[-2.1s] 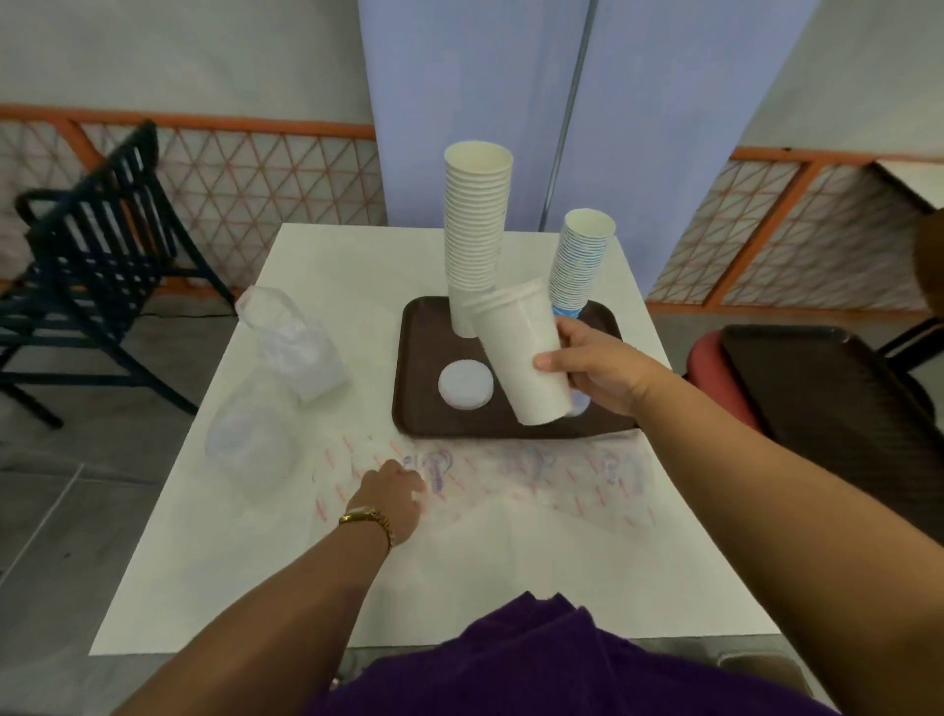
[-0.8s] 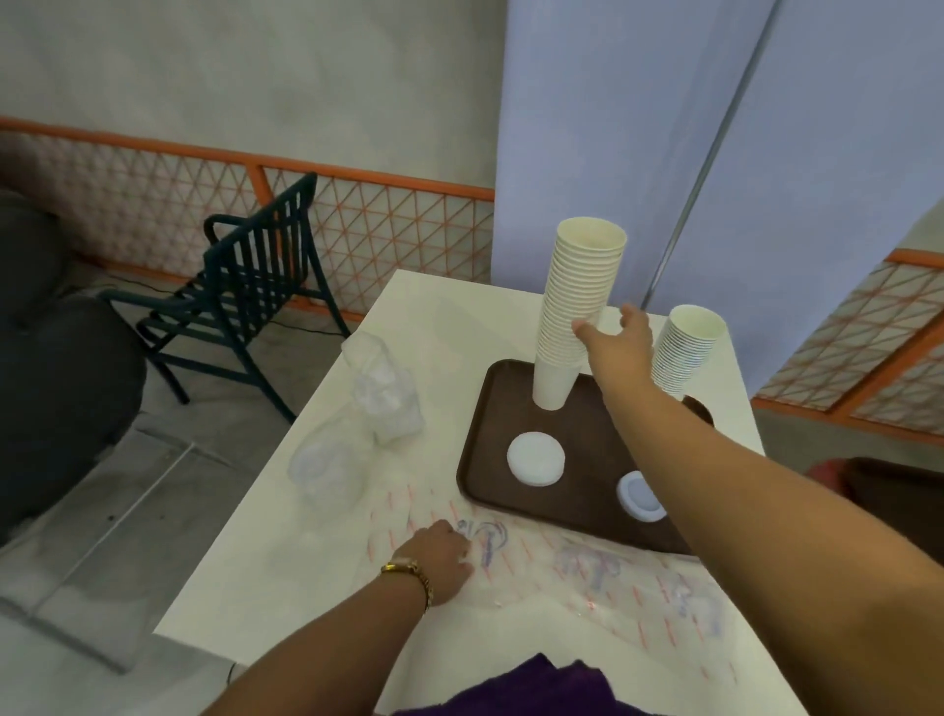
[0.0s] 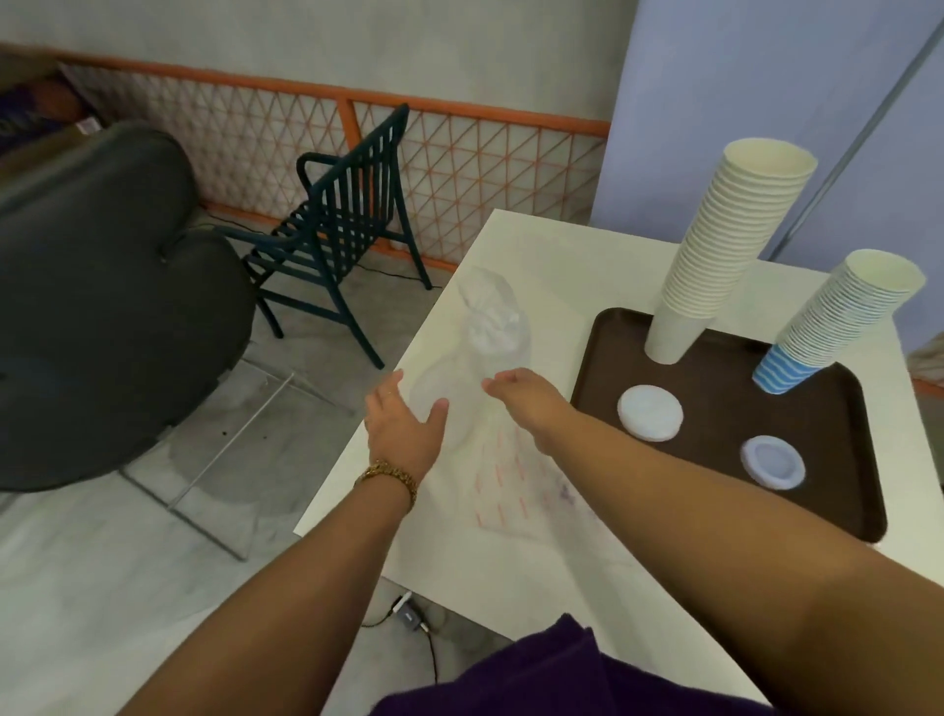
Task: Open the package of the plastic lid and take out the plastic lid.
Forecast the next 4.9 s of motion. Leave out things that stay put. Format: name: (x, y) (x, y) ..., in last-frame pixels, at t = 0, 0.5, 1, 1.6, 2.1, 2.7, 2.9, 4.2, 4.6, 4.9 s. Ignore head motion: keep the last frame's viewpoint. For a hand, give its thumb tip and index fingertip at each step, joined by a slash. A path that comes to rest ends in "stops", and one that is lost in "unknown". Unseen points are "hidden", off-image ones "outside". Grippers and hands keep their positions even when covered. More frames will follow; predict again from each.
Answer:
clear plastic sleeve of lids: (443, 390) (438, 389) (576, 456) (721, 628) (752, 656) (741, 622) (763, 629) (854, 538) (871, 527) (791, 558)
left hand: (443, 398)/(400, 372) (424, 393)/(402, 373) (574, 477)/(539, 442) (775, 688)/(723, 601) (795, 657)/(760, 631) (739, 587)/(729, 586) (746, 564)/(725, 566) (764, 559)/(759, 571) (735, 580)/(737, 587) (809, 561)/(766, 514)
right hand: (484, 376)/(495, 379) (452, 397)/(463, 394) (604, 465)/(613, 486) (798, 658)/(798, 679) (839, 657)/(814, 666) (823, 645)/(857, 588) (889, 624)/(898, 595) outside/(838, 530) outside/(861, 529) (911, 578)/(812, 545)

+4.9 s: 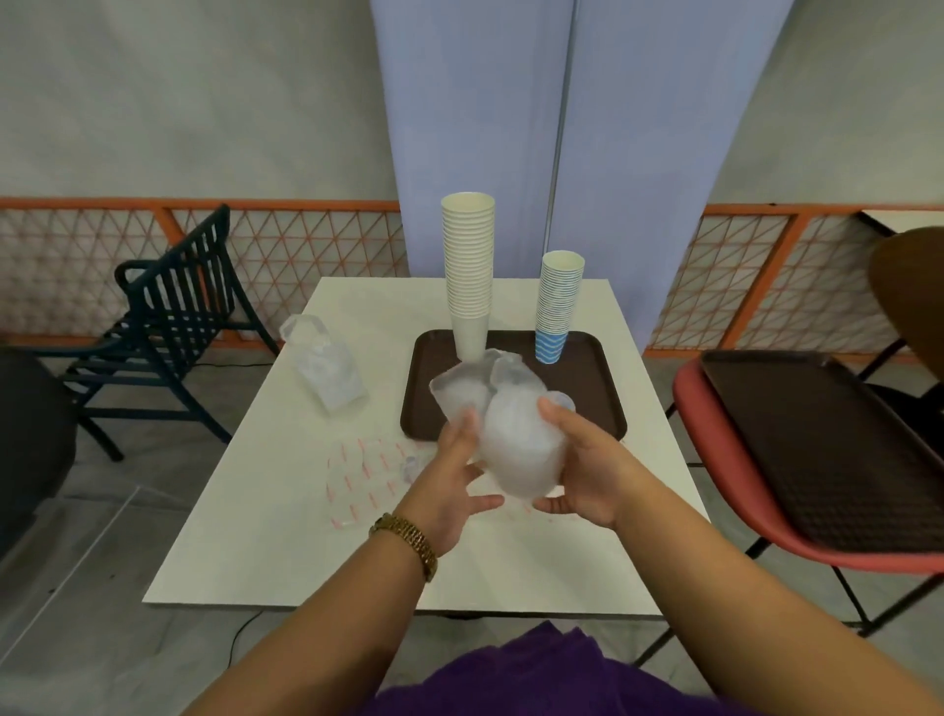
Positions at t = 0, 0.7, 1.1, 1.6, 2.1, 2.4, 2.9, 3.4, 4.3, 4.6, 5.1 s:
clear plastic sleeve of lids: (516, 433) (472, 429) (465, 429) (476, 428) (541, 437) (542, 439) (542, 447) (498, 464) (464, 396) (477, 396) (522, 372)
left hand: (477, 403)/(487, 405) (441, 410)/(485, 422) (433, 410)/(484, 417) (468, 404)/(473, 410) (480, 431)/(495, 434) (481, 449)/(483, 441) (481, 503)/(480, 503) (535, 509)/(483, 412) (499, 426)/(438, 356) (506, 428)/(462, 356) (548, 388)/(511, 341)
right hand: (535, 398)/(519, 416) (531, 454)/(529, 464) (532, 463)/(536, 474) (552, 421)/(541, 432) (565, 434)/(520, 427) (579, 430)/(519, 417) (586, 434)/(516, 418) (527, 416)/(486, 457) (511, 468)/(506, 460) (485, 370)/(500, 337) (509, 374)/(520, 354)

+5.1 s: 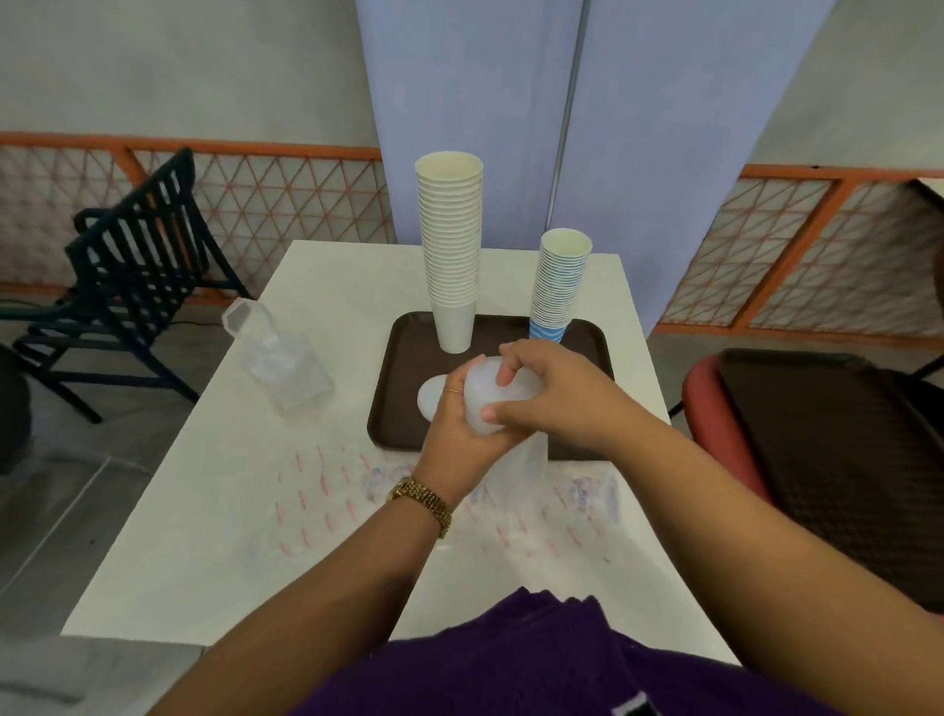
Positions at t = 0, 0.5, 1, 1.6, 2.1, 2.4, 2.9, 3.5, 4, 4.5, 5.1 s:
clear plastic sleeve of lids: (500, 404) (518, 404) (517, 402) (482, 419) (478, 423) (476, 429) (475, 432) (488, 423) (483, 425) (470, 433) (456, 453)
round translucent plastic lid: hidden (532, 360) (533, 348) (549, 408) (541, 407) (536, 410) (534, 405) (534, 405) (534, 405) (534, 405) hidden
round translucent plastic lid: hidden hidden hidden hidden hidden hidden hidden hidden (472, 383) (545, 359) (534, 403)
left hand: (533, 423)/(490, 358) (547, 400)/(501, 356) (546, 404)/(506, 355) (496, 414)/(456, 372) (494, 417)/(454, 376) (491, 424)/(450, 383) (491, 429)/(450, 388) (514, 427)/(471, 377) (509, 418)/(465, 377) (488, 427)/(447, 387) (473, 447)/(431, 408)
right hand: (480, 412)/(498, 383) (510, 381)/(515, 357) (533, 365)/(529, 347) (550, 396)/(557, 385) (525, 434)/(527, 389) (528, 430)/(517, 394) (509, 389)/(514, 364) (470, 423)/(469, 386) (470, 387)/(471, 377) (549, 349)/(557, 337) (534, 391)/(540, 385)

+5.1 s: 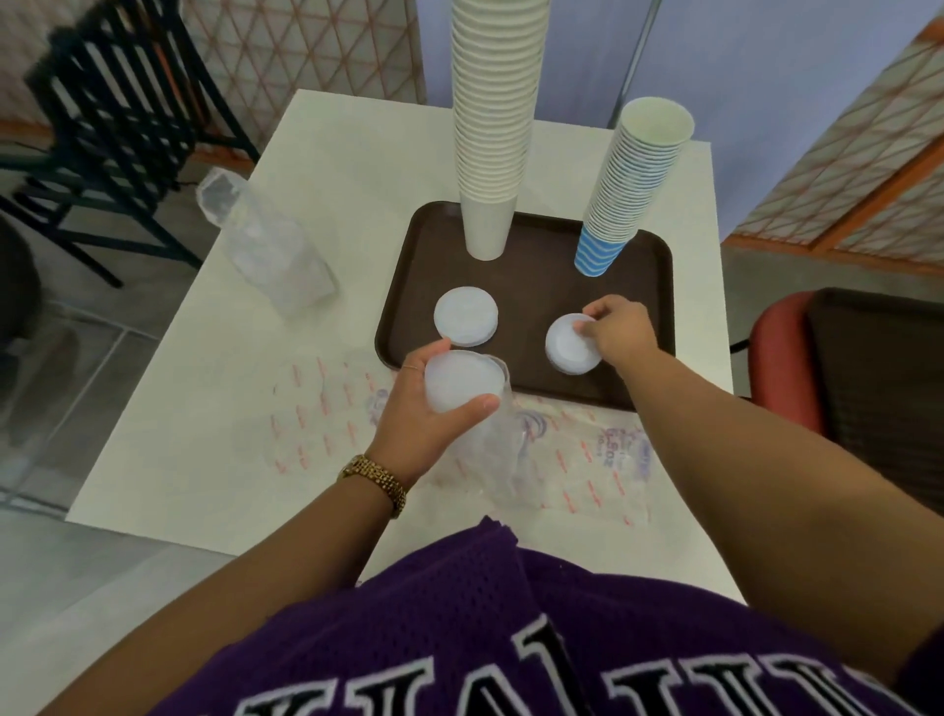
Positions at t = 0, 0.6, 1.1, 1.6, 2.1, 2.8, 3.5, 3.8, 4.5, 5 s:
clear plastic sleeve of lids: (470, 397) (476, 406) (478, 404) (516, 372) (517, 371) (490, 378) (482, 390) (481, 394) (515, 367) (510, 370)
round translucent plastic lid: (574, 341) (568, 351) (581, 364) (581, 364) (581, 364) (581, 364) hidden hidden hidden hidden
round translucent plastic lid: hidden hidden hidden hidden (511, 325) (595, 317) (574, 349) (567, 357) (583, 382) (583, 382)
left hand: (493, 395)/(446, 339) (499, 402)/(452, 347) (500, 402)/(453, 345) (544, 383)/(494, 310) (546, 362)/(495, 299) (512, 367)/(466, 317) (502, 381)/(457, 333) (503, 384)/(458, 338) (546, 370)/(483, 290) (544, 360)/(480, 286)
right hand: (574, 320)/(583, 314) (562, 371)/(544, 332) (542, 332)/(543, 298) (505, 345)/(501, 339) (509, 339)/(513, 320) (597, 297)/(595, 289) (557, 340)/(579, 304) (558, 382)/(549, 336) (495, 334)/(497, 328) (493, 331)/(497, 316)

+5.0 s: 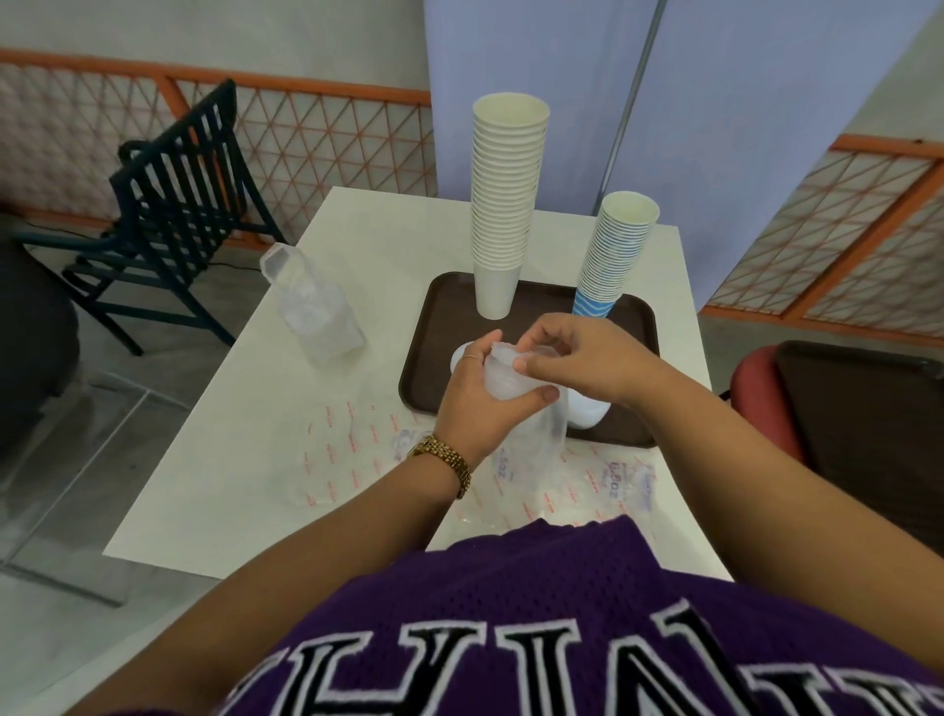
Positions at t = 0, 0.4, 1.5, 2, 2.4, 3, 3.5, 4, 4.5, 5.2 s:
clear plastic sleeve of lids: (525, 396) (524, 395) (499, 414) (505, 418) (504, 418) (526, 396) (529, 374) (506, 358) (520, 365) (536, 376)
round translucent plastic lid: (518, 357) (530, 338) (588, 392) (580, 395) (572, 399) (589, 391) stops
left hand: (554, 385)/(498, 329) (550, 384)/(502, 335) (517, 401)/(472, 361) (527, 405)/(480, 364) (524, 406)/(478, 367) (546, 389)/(503, 341) (531, 361)/(503, 346) (496, 343)/(505, 341) (524, 357)/(506, 342) (569, 392)/(531, 326)
right hand: (513, 359)/(515, 349) (530, 335)/(523, 303) (574, 387)/(587, 348) (573, 423)/(564, 366) (565, 417)/(550, 386) (540, 350)/(543, 360) (553, 344)/(550, 346) (554, 423)/(551, 410) (553, 316)/(555, 322) (521, 382)/(517, 313)

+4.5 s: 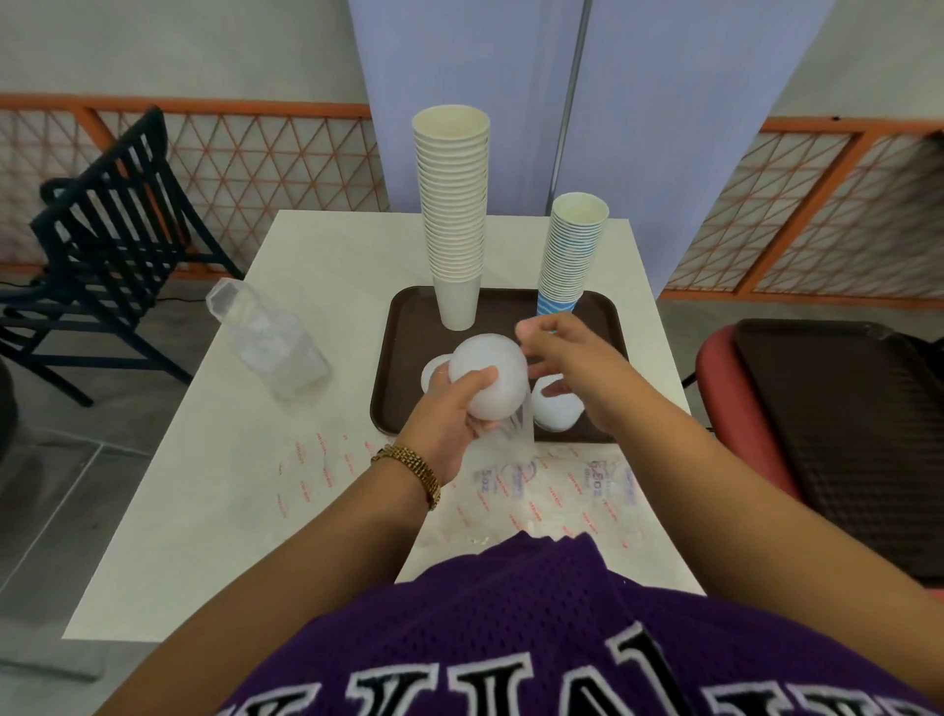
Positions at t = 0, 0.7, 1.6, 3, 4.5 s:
clear plastic sleeve of lids: (490, 379) (506, 390) (481, 406) (480, 398) (486, 414)
round translucent plastic lid: hidden (506, 366) (562, 351) (559, 398) (559, 398)
left hand: (493, 371)/(473, 357) (541, 403)/(496, 339) (509, 411)/(462, 360) (510, 400)/(462, 353) (508, 407)/(464, 361)
right hand: (516, 328)/(519, 333) (492, 400)/(480, 329) (566, 345)/(568, 327) (488, 360)/(471, 356) (560, 340)/(561, 327)

